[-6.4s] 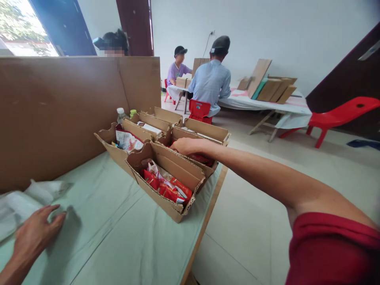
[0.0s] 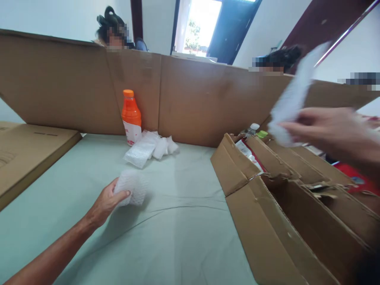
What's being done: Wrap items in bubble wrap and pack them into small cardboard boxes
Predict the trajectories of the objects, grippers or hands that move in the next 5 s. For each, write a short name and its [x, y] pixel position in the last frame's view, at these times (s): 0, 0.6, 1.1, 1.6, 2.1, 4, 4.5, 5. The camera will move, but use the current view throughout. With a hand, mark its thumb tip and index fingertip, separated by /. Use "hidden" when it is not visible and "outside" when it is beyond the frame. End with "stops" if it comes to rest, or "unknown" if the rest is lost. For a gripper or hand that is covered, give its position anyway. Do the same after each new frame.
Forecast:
small cardboard box with red snack packets: [294, 234] [294, 234] [294, 234] [294, 234] [294, 234] [142, 201] [138, 196] [134, 190]
strip of bubble wrap: [132, 188] [96, 181] [146, 142] [148, 143] [145, 140] [145, 140] [151, 129] [193, 174]
strip of bubble wrap: [295, 95] [159, 148] [162, 145] stops
left hand: [132, 190]/[132, 180] [94, 179]/[100, 172] [152, 148]/[150, 137] [154, 154]/[151, 146] unknown
right hand: [255, 124]/[264, 132] [154, 157]/[154, 160] [166, 179]/[163, 179] [164, 181]/[161, 180] [207, 219]/[207, 204] [173, 167]/[171, 166] [155, 131]/[156, 131] [205, 188]/[201, 182]

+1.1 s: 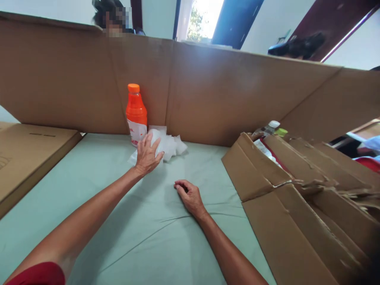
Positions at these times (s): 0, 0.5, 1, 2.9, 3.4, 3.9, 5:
small cardboard box with red snack packets: [300, 236] [300, 236] [300, 236] [151, 210] [147, 205] [143, 199] [135, 181]
strip of bubble wrap: [153, 142] [154, 143] [151, 141] [151, 141] [158, 129] [209, 181] [205, 189]
left hand: [160, 150]/[157, 137] [162, 157]/[158, 147] unknown
right hand: [176, 185]/[173, 184] [175, 186]/[171, 185] [238, 244]/[236, 224] [187, 173]/[184, 171] [163, 131]/[164, 130] [223, 197]/[219, 190] [192, 216]/[186, 202]

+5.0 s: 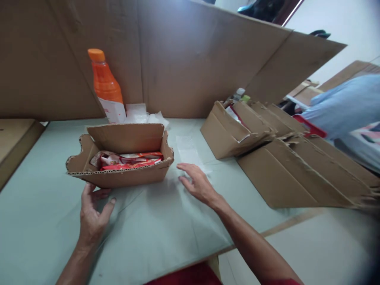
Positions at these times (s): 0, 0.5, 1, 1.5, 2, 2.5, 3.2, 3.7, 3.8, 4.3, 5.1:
strip of bubble wrap: [189, 154] [192, 163] [195, 184] [195, 183] [206, 207] [195, 195] [199, 182] [194, 179] [195, 180] [194, 183] [198, 204]
right hand: [181, 177]/[175, 167] [204, 189]/[196, 184] [209, 206]/[205, 203] [193, 169]/[190, 165] [220, 210]/[217, 213] [202, 167]/[200, 166] [215, 223]/[208, 194] [207, 200]/[204, 190] [207, 209]/[204, 202] [206, 205]/[202, 207] [206, 224]/[199, 215]

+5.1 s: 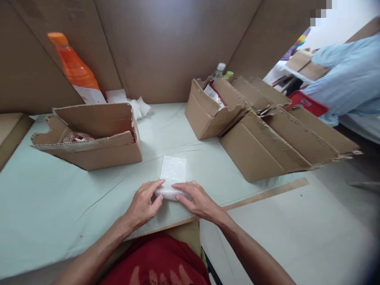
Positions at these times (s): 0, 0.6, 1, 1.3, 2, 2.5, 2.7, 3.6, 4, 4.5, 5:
small cardboard box with red snack packets: [94, 139] [94, 139] [94, 139] [94, 139] [94, 139] [105, 137] [107, 137] [148, 153] [110, 172] [33, 162] outside
strip of bubble wrap: [172, 179] [172, 185] [158, 202] [163, 199] [160, 139] [108, 136] [107, 133] [146, 146] stops
left hand: [159, 195]/[166, 183] [156, 191]/[151, 179] [158, 204]/[161, 193] [160, 206]/[159, 188] [92, 179]/[65, 157] [69, 158]/[51, 137] [68, 159]/[30, 136] [127, 185]/[107, 166] [90, 214]/[53, 186] [26, 196]/outside outside
right hand: [177, 195]/[172, 188] [174, 189]/[171, 182] [166, 205]/[162, 200] [163, 205]/[162, 188] [148, 141]/[152, 140] [107, 134]/[110, 136] [107, 132]/[107, 132] [165, 164]/[169, 159] [135, 173]/[140, 159] [82, 163]/[87, 140] [96, 169]/[86, 158]

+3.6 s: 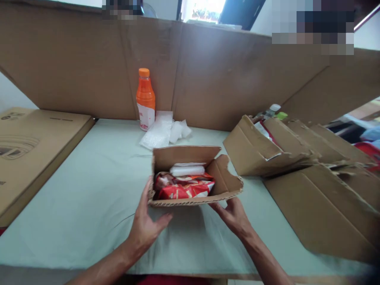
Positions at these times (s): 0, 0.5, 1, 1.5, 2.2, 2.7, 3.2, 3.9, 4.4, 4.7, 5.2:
small cardboard box with red snack packets: [190, 179] [150, 188] [88, 160] [47, 110] [68, 111] stops
small cardboard box with white and blue snack packets: [260, 146] [260, 146] [260, 146] [260, 146] [260, 146] [260, 146] [235, 163] [196, 172] [154, 168] [152, 168] [148, 167]
strip of bubble wrap: [177, 131] [177, 131] [177, 131] [177, 131] [177, 131] [177, 131] [177, 131] [177, 131] [177, 131] [177, 131] [196, 126]
left hand: [168, 209]/[152, 182] [129, 230]/[105, 189] [82, 192]/[47, 179] [63, 125]/[19, 114] [101, 161]/[83, 142] unknown
right hand: [208, 196]/[209, 190] [176, 198]/[179, 181] [129, 172]/[136, 151] [135, 179]/[130, 167] [126, 188]/[124, 182] [222, 164]/[223, 155] [269, 182]/[267, 187] [232, 194]/[218, 192] [182, 146]/[177, 151] [176, 138]/[174, 137] [200, 135]/[199, 134]

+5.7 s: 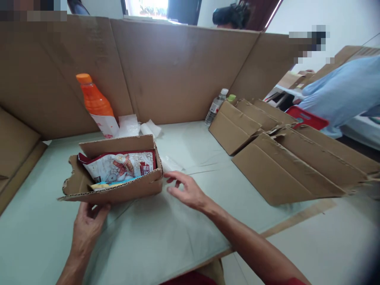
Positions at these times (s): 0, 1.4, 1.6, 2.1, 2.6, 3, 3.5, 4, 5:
small cardboard box with white and blue snack packets: [116, 173] [115, 161] stops
strip of bubble wrap: [170, 163] [213, 165] [178, 208] [163, 215] [164, 201] [166, 199] [167, 207] [165, 215] [160, 247]
left hand: [110, 201]/[100, 193] [179, 226]/[177, 228] [165, 248]/[158, 224] [156, 267]/[162, 254] [152, 250]/[159, 234] [152, 243]/[159, 232] [158, 234]/[159, 223] [157, 238]/[157, 225] [161, 251]/[158, 236]
right hand: [171, 184]/[165, 174] [257, 141]/[263, 140] [186, 146]/[188, 143] [191, 262]/[173, 253] [178, 230]/[179, 211] [175, 234]/[171, 232] [179, 246]/[171, 237] [176, 247]/[171, 235] [177, 253]/[176, 224]

